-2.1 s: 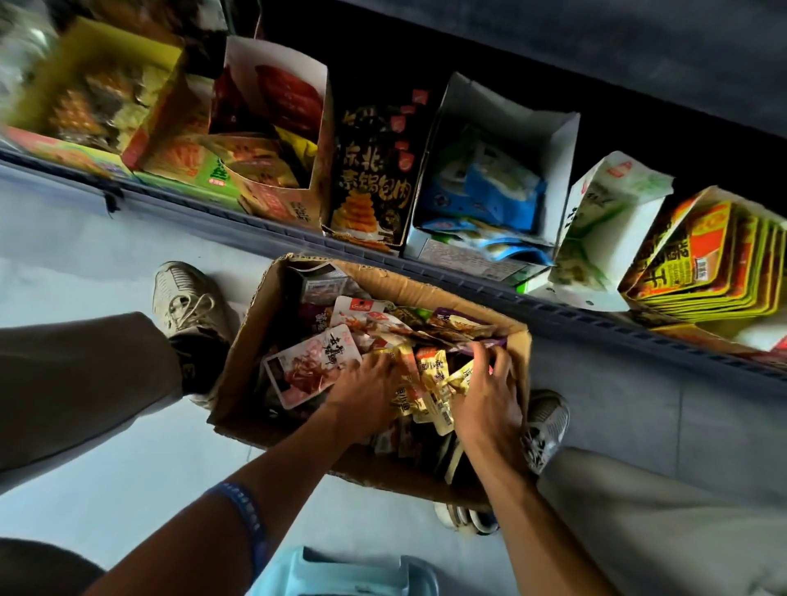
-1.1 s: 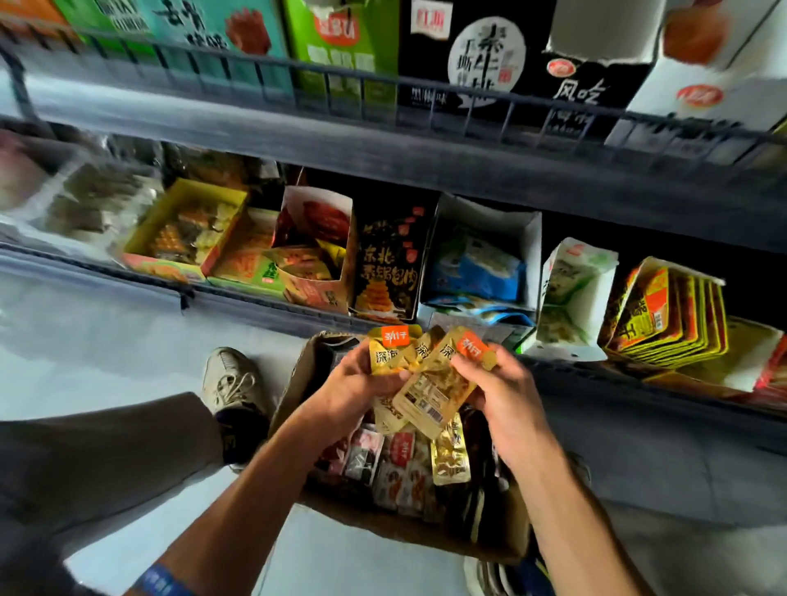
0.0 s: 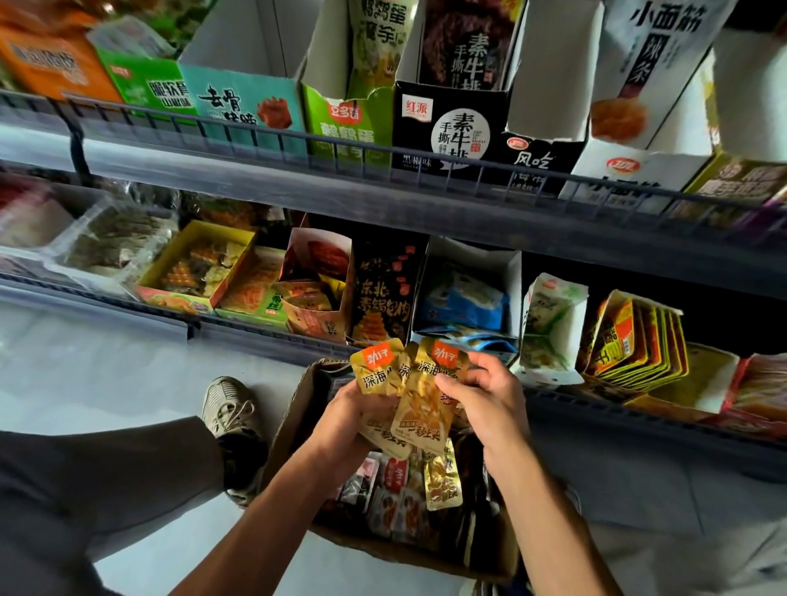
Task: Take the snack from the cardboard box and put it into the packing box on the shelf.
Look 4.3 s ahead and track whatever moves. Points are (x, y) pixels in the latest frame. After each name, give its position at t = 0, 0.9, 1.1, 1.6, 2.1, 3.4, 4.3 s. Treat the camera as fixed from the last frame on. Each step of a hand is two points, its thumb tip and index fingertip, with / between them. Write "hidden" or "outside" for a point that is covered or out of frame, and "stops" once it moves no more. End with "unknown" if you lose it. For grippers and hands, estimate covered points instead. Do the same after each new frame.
bunch of gold fish snack packets with orange labels: (406, 391) (362, 399) (388, 402) (353, 441) (357, 457) outside outside
single gold fish snack packet: (441, 477) hidden hidden (438, 468) (393, 453) outside outside
left hand: (397, 399)/(409, 385) (380, 385)/(370, 373) (406, 411)/(405, 397) (368, 445)/(370, 429) (373, 433)/(367, 440) outside outside
right hand: (434, 378)/(458, 356) (442, 417)/(422, 422) (449, 399)/(423, 395) (437, 492)/(440, 474) (409, 471)/(407, 455) outside outside

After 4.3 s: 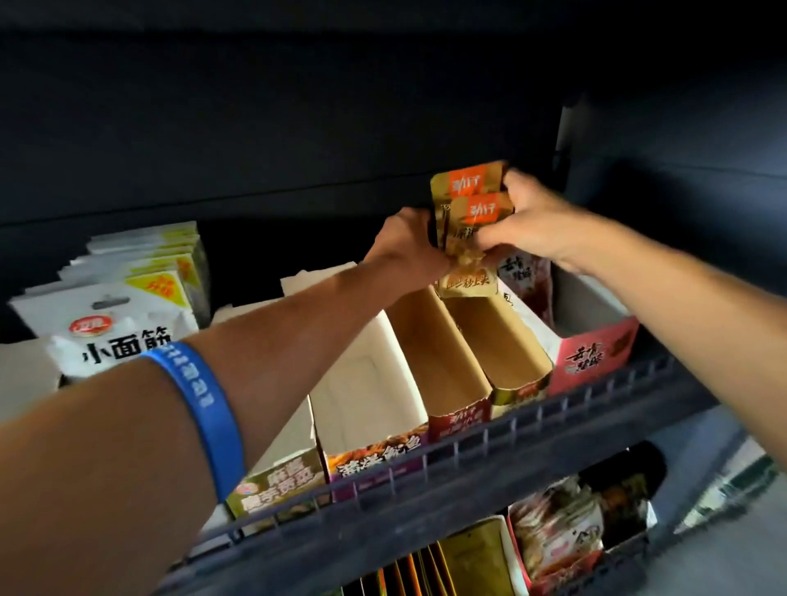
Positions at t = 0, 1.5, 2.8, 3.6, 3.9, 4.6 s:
bunch of gold fish snack packets with orange labels: (470, 229) (458, 288) stops
left hand: (459, 261)/(442, 230) (456, 284)/(445, 225) (448, 272)/(453, 240) (460, 281)/(449, 221) (405, 424)/(415, 347) outside
right hand: (471, 245)/(469, 196) (510, 375)/(468, 393) (523, 299)/(538, 303) (566, 296)/(565, 264) (484, 430)/(436, 367) outside/(238, 570)

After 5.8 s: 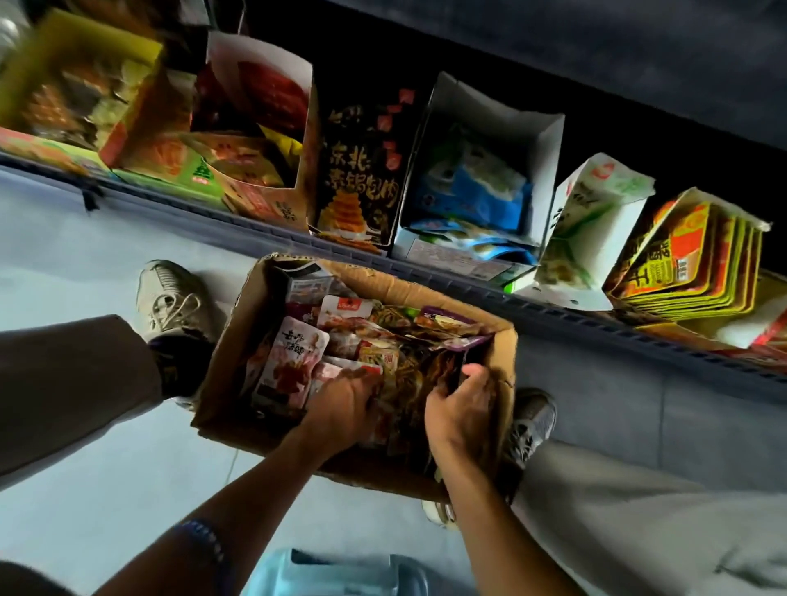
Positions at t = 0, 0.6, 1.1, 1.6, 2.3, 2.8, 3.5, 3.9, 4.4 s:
bunch of yellow konjac snack packets: hidden hidden hidden (390, 323) (457, 393) (463, 383) (465, 393) (464, 392) (460, 386)
left hand: (387, 398)/(379, 376) (402, 381)/(388, 348) (412, 380)/(411, 376) (353, 311)/(359, 292) (424, 396)/(424, 398) (392, 325)/(384, 322) (402, 359)/(400, 338) (392, 351)/(393, 344) (357, 303)/(329, 331)
right hand: (442, 387)/(464, 367) (446, 393)/(460, 371) (452, 390)/(464, 371) (411, 405)/(401, 380) (419, 384)/(426, 374) (440, 386)/(447, 375) (441, 392)/(448, 382) (439, 392)/(445, 384) (432, 385)/(447, 376)

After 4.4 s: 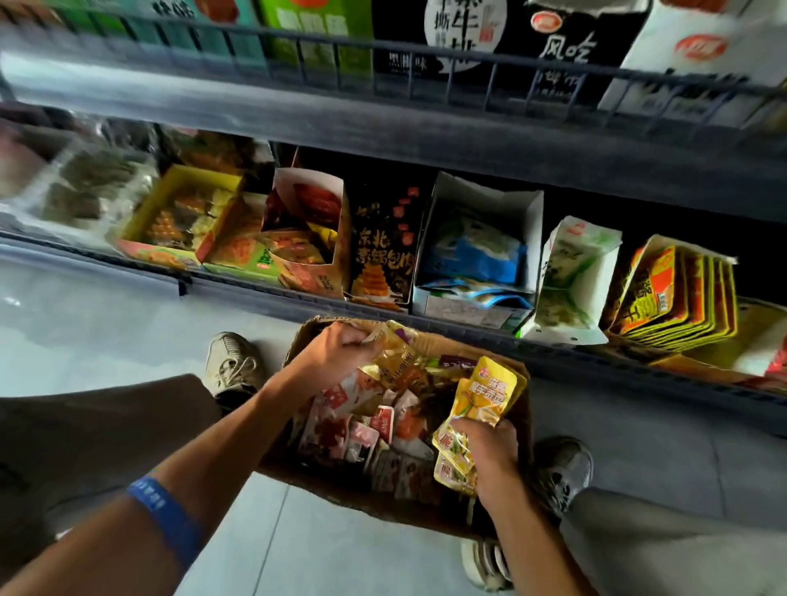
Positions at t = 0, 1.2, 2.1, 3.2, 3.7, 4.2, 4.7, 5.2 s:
bunch of yellow konjac snack packets: (477, 420) (476, 420) (501, 332) (478, 283) (606, 243) outside outside hidden
left hand: (381, 347)/(358, 369) (356, 350)/(348, 361) (477, 383)/(449, 416) (577, 344)/(603, 287) unknown
right hand: (452, 420)/(465, 412) (446, 413)/(460, 400) (483, 334)/(489, 307) (574, 271)/(553, 254) unknown

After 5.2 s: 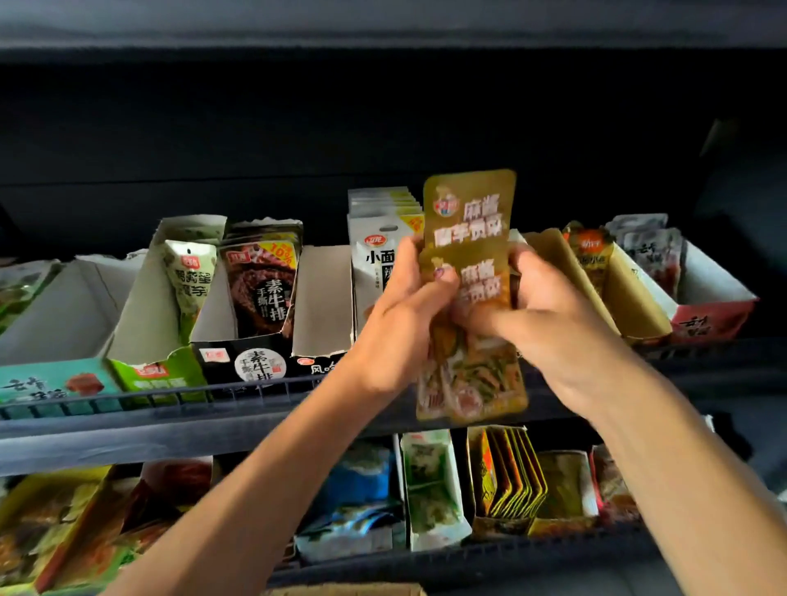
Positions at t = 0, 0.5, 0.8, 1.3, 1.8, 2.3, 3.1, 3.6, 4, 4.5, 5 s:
bunch of yellow konjac snack packets: (470, 295) (486, 216) (440, 242) (446, 260) (443, 258) (442, 259) (443, 274) stops
left hand: (462, 274)/(467, 244) (448, 324)/(444, 331) (457, 340)/(450, 346) (458, 341)/(457, 342) (458, 339)/(449, 346) (459, 341)/(447, 348) (456, 344)/(448, 344) (371, 489)/(373, 422) unknown
right hand: (447, 308)/(457, 255) (466, 230)/(487, 205) (438, 254)/(457, 219) (458, 263)/(455, 222) (443, 301)/(445, 303) (459, 300)/(457, 311) (467, 271)/(452, 255) (439, 435)/(428, 394) unknown

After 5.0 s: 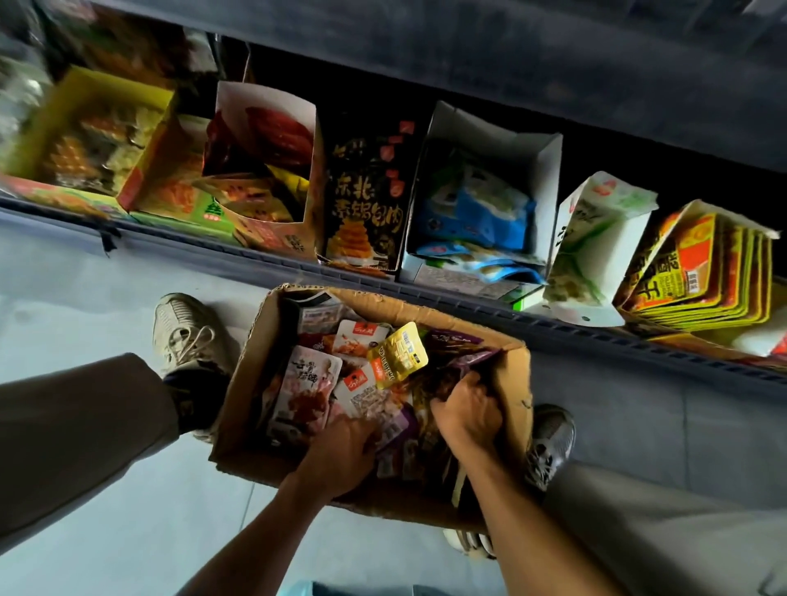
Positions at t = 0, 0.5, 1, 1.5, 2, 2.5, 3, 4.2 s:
bunch of purple-white and gold snack packets: hidden (458, 395) (482, 386) (496, 384) (494, 395) (597, 349) (549, 386) (446, 439)
left hand: (379, 438)/(382, 432) (388, 432)/(381, 430) (400, 370)/(423, 387) (363, 365)/(373, 348) (379, 411)/(363, 358) (412, 442)/(443, 389) (385, 369)/(372, 365) (495, 403)/(488, 354)
right hand: (433, 397)/(469, 378) (470, 396)/(466, 386) (487, 396)/(497, 358) (527, 375)/(512, 361) (522, 379)/(517, 364) (626, 341)/(646, 327) (577, 359)/(590, 346) (527, 363)/(546, 357)

